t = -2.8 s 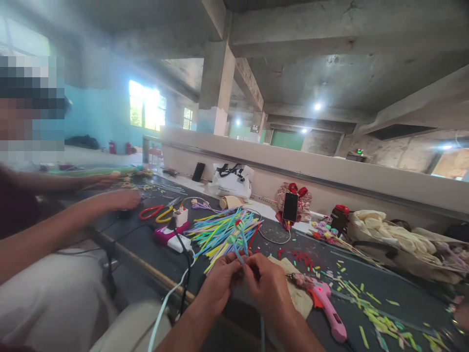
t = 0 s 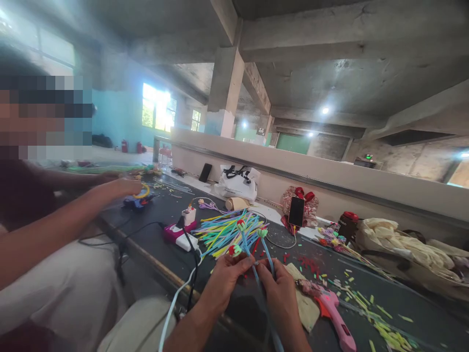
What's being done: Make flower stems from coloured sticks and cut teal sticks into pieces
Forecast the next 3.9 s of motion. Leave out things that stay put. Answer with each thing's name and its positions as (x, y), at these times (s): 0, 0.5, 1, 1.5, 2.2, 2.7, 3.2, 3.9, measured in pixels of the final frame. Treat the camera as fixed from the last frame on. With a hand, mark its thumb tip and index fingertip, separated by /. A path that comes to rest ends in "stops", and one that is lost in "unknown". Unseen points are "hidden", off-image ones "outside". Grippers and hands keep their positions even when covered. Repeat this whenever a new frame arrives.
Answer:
blue pipe-cleaner stems with red and green buds: (253, 262) (254, 264) (253, 264) (256, 264) (254, 267) (258, 270) (259, 270) (257, 275)
left hand: (255, 258)/(255, 266) (254, 260)/(253, 261) (256, 260)/(254, 260) (255, 261)/(254, 263) (256, 262)/(252, 266) (258, 268)/(258, 268) (260, 265)/(259, 263) (262, 277)/(259, 266)
right hand: (259, 264)/(259, 274) (261, 267)/(260, 277) (271, 266)/(262, 274) (259, 273)/(257, 275) (254, 281)/(253, 287) (265, 275)/(265, 275) stops

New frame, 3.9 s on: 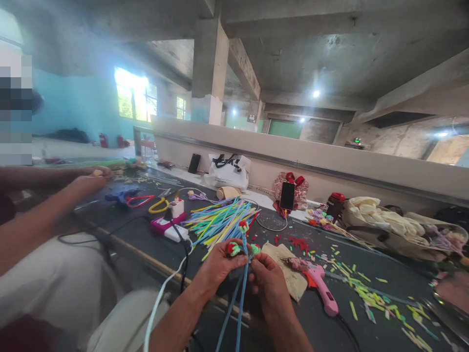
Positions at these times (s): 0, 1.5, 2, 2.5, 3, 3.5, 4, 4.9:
left hand: (250, 260)/(247, 250) (254, 251)/(253, 248) (254, 253)/(256, 250) (251, 249)/(251, 249) (253, 250)/(253, 249) (252, 250)/(251, 247) (251, 251)/(251, 251) (251, 254)/(251, 258)
right hand: (253, 259)/(252, 261) (253, 252)/(252, 256) (255, 250)/(253, 257) (254, 250)/(251, 255) (253, 250)/(253, 254) (250, 255)/(250, 254) (250, 258)/(252, 257) (249, 270)/(247, 275)

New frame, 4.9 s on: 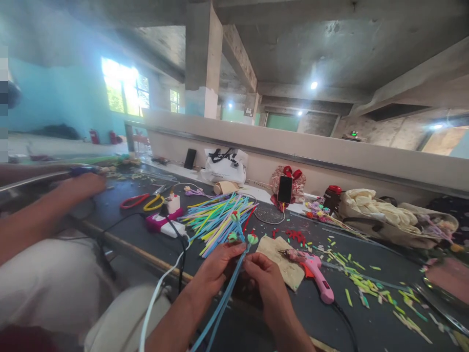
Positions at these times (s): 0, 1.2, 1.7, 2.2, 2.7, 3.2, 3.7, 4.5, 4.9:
blue pipe-cleaner stems with red and green buds: (244, 251) (251, 254) (263, 255) (276, 265) (285, 256) (283, 253) (287, 253) (281, 254) (280, 253)
left hand: (248, 247)/(248, 251) (255, 257)/(253, 268) (263, 266)/(260, 274) (274, 274)/(271, 281) (277, 266)/(274, 273) (277, 265)/(274, 274) (282, 260)/(277, 266) (281, 258)/(277, 264) (278, 257)/(275, 265)
right hand: (246, 263)/(245, 268) (248, 259)/(247, 270) (279, 251)/(273, 251) (287, 266)/(281, 262) (285, 261)/(283, 258) (283, 260)/(282, 263) (285, 263)/(285, 268) (286, 265)/(281, 263) (283, 265)/(283, 267)

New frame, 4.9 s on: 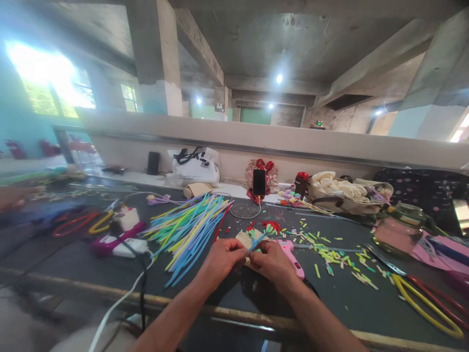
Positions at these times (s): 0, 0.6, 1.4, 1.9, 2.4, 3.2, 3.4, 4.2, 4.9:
blue pipe-cleaner stems with red and green buds: (251, 248) (247, 252) (240, 237) (234, 237) (237, 242) (241, 243) (240, 239) (234, 237) (224, 227)
left hand: (248, 253)/(246, 261) (247, 256)/(242, 263) (242, 241)/(238, 246) (234, 239)/(234, 244) (231, 246)/(233, 253) (239, 251)/(238, 257) (238, 240)/(235, 252) (235, 240)/(230, 249) (224, 233)/(221, 240)
right hand: (255, 259)/(255, 262) (248, 259)/(248, 260) (226, 265)/(227, 259) (233, 263)/(233, 268) (255, 260)/(252, 267) (252, 238)/(253, 241) (253, 242)/(253, 246) (232, 254)/(227, 236) (226, 231)/(225, 233)

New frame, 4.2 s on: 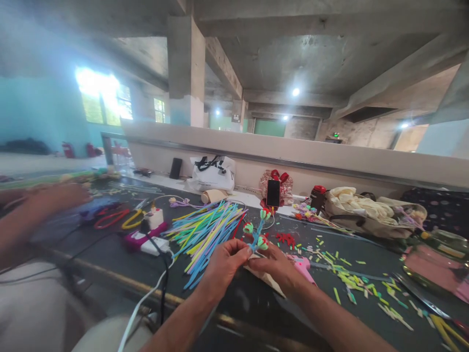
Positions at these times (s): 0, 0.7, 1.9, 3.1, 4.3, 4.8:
blue pipe-cleaner stems with red and green buds: (254, 246) (244, 235) (244, 240) (242, 244) (249, 260) (238, 238)
left hand: (254, 250)/(249, 258) (244, 242)/(241, 248) (244, 244)/(243, 247) (241, 243)/(239, 243) (248, 263)/(243, 267) (240, 240)/(241, 242)
right hand: (252, 264)/(246, 244) (247, 240)/(245, 242) (245, 242)/(245, 247) (243, 255)/(241, 258) (256, 254)/(257, 255) (243, 244)/(244, 250)

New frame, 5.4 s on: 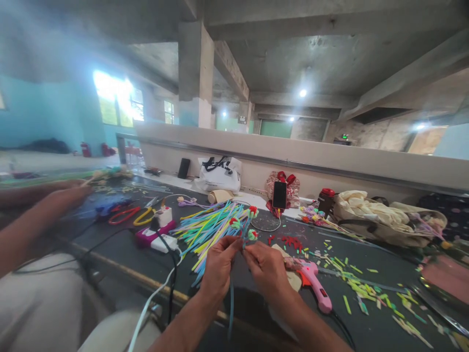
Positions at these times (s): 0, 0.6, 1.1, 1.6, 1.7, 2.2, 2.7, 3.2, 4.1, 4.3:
blue pipe-cleaner stems with red and green buds: (243, 241) (239, 234) (239, 231) (244, 241) (243, 242) (242, 243) (244, 243) (237, 241) (248, 255) (254, 270)
left hand: (244, 242)/(239, 244) (238, 237)/(236, 237) (239, 239)/(234, 234) (246, 243)/(243, 246) (245, 243)/(241, 244) (242, 242)/(237, 244) (245, 244)/(244, 243) (239, 242)/(236, 241) (250, 267)/(248, 267) (253, 283)/(247, 288)
right hand: (246, 253)/(248, 270) (241, 241)/(238, 242) (240, 231)/(241, 238) (247, 247)/(254, 255) (246, 248)/(253, 256) (246, 248)/(253, 257) (248, 245)/(254, 253) (250, 249)/(245, 247) (257, 248)/(256, 252) (259, 254)/(259, 255)

